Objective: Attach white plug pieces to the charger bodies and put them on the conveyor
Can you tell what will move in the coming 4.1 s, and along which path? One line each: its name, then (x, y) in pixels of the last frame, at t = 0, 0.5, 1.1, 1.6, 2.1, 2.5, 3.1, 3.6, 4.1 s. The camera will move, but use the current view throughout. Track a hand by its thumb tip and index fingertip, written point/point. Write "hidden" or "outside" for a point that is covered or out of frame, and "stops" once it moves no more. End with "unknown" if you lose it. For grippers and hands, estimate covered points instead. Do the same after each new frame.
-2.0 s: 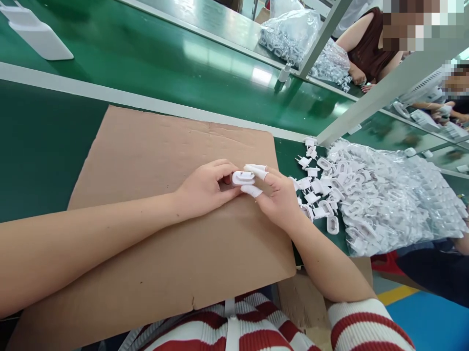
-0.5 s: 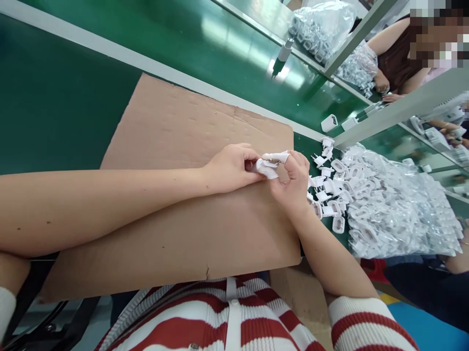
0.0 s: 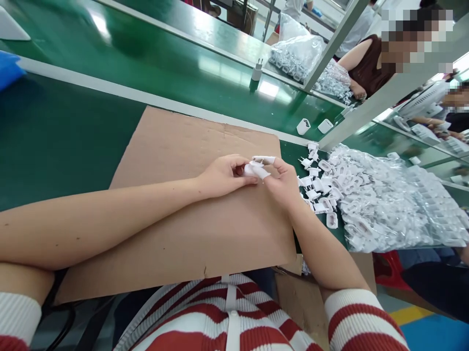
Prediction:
white charger body: (250, 172) (252, 173) (247, 169) (232, 90) (39, 2) stops
white two-pin plug piece: (256, 167) (257, 162) (252, 164) (234, 81) outside stops
white charger body: (303, 127) (303, 127) (303, 127) (303, 127) (303, 127) (280, 105) (251, 168) (247, 170) (242, 170)
white two-pin plug piece: hidden hidden hidden hidden (340, 136) (367, 136) (255, 159) (251, 165) (247, 166)
left hand: (259, 181)/(256, 174) (260, 183)/(256, 177) (257, 182)/(254, 174) (230, 109)/(225, 102) (241, 103)/(232, 82) (260, 120)/(259, 115) (259, 180)/(256, 178) (259, 179)/(254, 180) (257, 181)/(249, 182)
right hand: (255, 168)/(254, 162) (260, 167)/(258, 162) (256, 174)/(254, 169) (302, 167)/(302, 157) (298, 152)/(297, 144) (295, 150)/(293, 149) (265, 171)/(258, 165) (269, 173)/(260, 172) (270, 174)/(264, 180)

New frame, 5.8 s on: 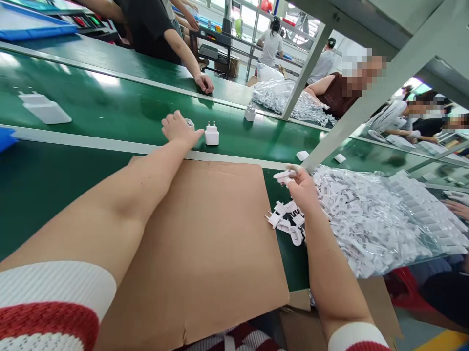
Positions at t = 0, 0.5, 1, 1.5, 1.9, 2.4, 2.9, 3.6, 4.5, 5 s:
white charger body: (188, 125) (223, 185) (228, 209) (224, 208) (220, 208) (214, 210) (208, 211) (223, 201) (206, 129) (206, 129)
white two-pin plug piece: (283, 176) (266, 188) (252, 201) (258, 214) (251, 206) (251, 206) (251, 206) (238, 184) (76, 101) (76, 101)
white charger body: (302, 155) (302, 155) (302, 155) (302, 155) (302, 155) (302, 155) (302, 155) (302, 155) (224, 141) (240, 147)
left hand: (205, 131)/(182, 116) (227, 183)/(227, 163) (241, 214)/(238, 208) (240, 226)/(240, 198) (238, 216)/(239, 211) (237, 216)/(239, 214) (237, 216)/(239, 214) (236, 197)/(235, 189) (229, 146)/(221, 136) (265, 152)/(254, 140)
right hand: (287, 181)/(285, 168) (263, 192)/(262, 181) (246, 204)/(240, 194) (245, 209)/(244, 204) (244, 206)/(236, 199) (245, 207)/(232, 201) (247, 207)/(233, 209) (270, 186)/(277, 164) (287, 187)/(284, 179) (283, 188)/(286, 176)

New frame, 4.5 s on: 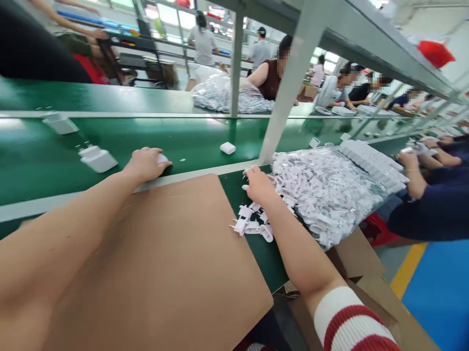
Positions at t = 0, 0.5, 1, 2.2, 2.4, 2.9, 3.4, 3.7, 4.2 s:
white charger body: (163, 160) (175, 163) (191, 166) (190, 222) (188, 225) (165, 233) (122, 282) (112, 286) (79, 305)
white charger body: (228, 148) (228, 148) (213, 160) (206, 212) stops
left hand: (176, 162)/(164, 154) (220, 157)/(206, 147) (211, 170)/(202, 165) (199, 225)/(199, 211) (204, 228)/(203, 217) (182, 237)/(183, 218) (160, 280)/(162, 256) (151, 281)/(157, 262) (147, 280)/(150, 274)
right hand: (250, 186)/(246, 178) (246, 189)/(244, 176) (252, 181)/(245, 171) (329, 155)/(333, 153) (342, 148)/(345, 142) (215, 249)/(214, 219) (157, 261)/(150, 249) (148, 273)/(146, 261) (141, 271)/(110, 273)

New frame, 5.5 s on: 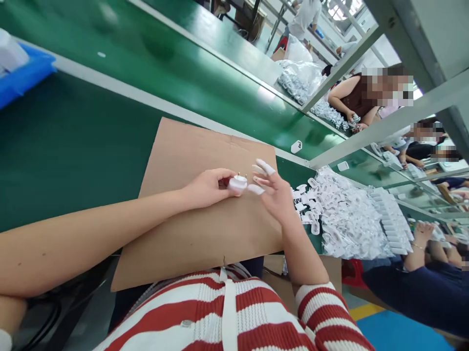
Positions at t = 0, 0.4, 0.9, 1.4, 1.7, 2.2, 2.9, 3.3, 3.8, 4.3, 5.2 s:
white charger body: (237, 185) (230, 106) (234, 108) stops
white two-pin plug piece: (240, 179) (233, 100) (238, 100) stops
white charger body: (263, 175) (263, 175) (263, 174) (256, 182) (256, 183) (253, 183) (249, 182) (247, 182) (246, 180) (245, 180) (240, 106)
white two-pin plug piece: hidden (290, 198) (321, 182) (291, 178) (277, 174) (270, 174) (251, 175) (249, 176) (247, 177) (245, 177) (244, 99)
left hand: (242, 191)/(241, 182) (229, 109)/(217, 105) (274, 181)/(262, 172) (264, 193)/(257, 182) (260, 193)/(264, 182) (258, 196)/(260, 177) (258, 193)/(249, 187) (257, 192)/(248, 186) (257, 193)/(247, 186) (257, 191)/(249, 185) (241, 115)/(230, 99)
right hand: (256, 186)/(256, 165) (281, 199)/(281, 194) (295, 176)/(294, 173) (275, 177)/(277, 171) (271, 178)/(273, 173) (268, 180)/(269, 174) (259, 183)/(254, 177) (261, 184)/(255, 181) (262, 187)/(254, 186) (263, 187)/(252, 183) (291, 194)/(290, 184)

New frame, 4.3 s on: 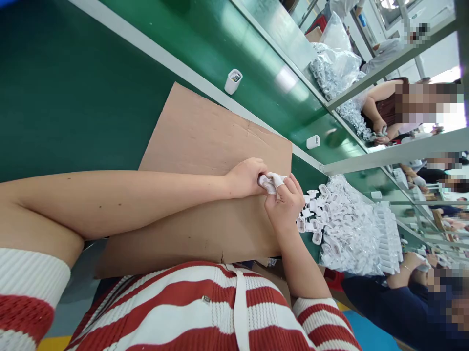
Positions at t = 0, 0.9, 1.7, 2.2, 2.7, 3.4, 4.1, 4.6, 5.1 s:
white charger body: (262, 180) (273, 89) (284, 87) (284, 87) (284, 87) (284, 87) hidden hidden hidden
white two-pin plug piece: (269, 180) (283, 81) (289, 76) (289, 76) (289, 76) (289, 76) hidden hidden hidden
white charger body: (233, 81) (233, 81) hidden hidden hidden (274, 185) (261, 190) (247, 186) (254, 192)
white two-pin plug piece: hidden (328, 201) (453, 223) (446, 221) (421, 231) (385, 229) (267, 189) (253, 186) (261, 191)
white charger body: (313, 142) (313, 142) (313, 142) (300, 145) (282, 161) (275, 156) stops
left hand: (268, 190)/(261, 183) (266, 101)/(257, 78) (295, 130)/(282, 114) (284, 149)/(279, 144) (276, 167)/(270, 160) (259, 193)/(255, 161) (259, 197)/(251, 191) (256, 196)/(246, 193) (258, 197)/(246, 194)
right hand: (276, 188)/(266, 182) (300, 198)/(301, 188) (321, 179)/(311, 176) (315, 177)/(310, 173) (306, 180)/(302, 172) (292, 183)/(289, 176) (265, 191)/(262, 179) (263, 191)/(257, 179) (261, 189)/(254, 179)

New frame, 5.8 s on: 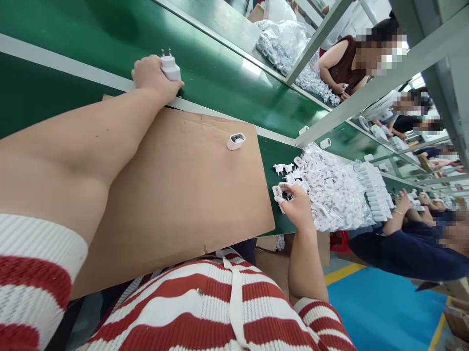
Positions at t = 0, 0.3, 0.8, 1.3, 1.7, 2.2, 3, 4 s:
white charger body: (171, 73) (119, 55) stops
white two-pin plug piece: (168, 61) (111, 37) stops
white charger body: (236, 141) (236, 141) (230, 160) (235, 168) (230, 170) (230, 169) (231, 170) (198, 90)
white two-pin plug piece: (278, 193) (267, 174) (259, 160) (250, 162) (234, 167) (232, 165) (234, 166) (199, 80)
left hand: (189, 82)/(165, 69) (218, 119)/(208, 90) (229, 172)/(234, 154) (236, 179)/(240, 162) (239, 175)/(234, 172) (238, 174)/(232, 173) (237, 173)/(232, 173) (206, 101)/(198, 90)
right hand: (278, 196)/(279, 185) (263, 179)/(267, 163) (255, 158)/(259, 150) (252, 164)/(249, 153) (242, 170)/(232, 163) (242, 167)/(233, 161) (245, 170)/(232, 164) (266, 168)/(267, 162)

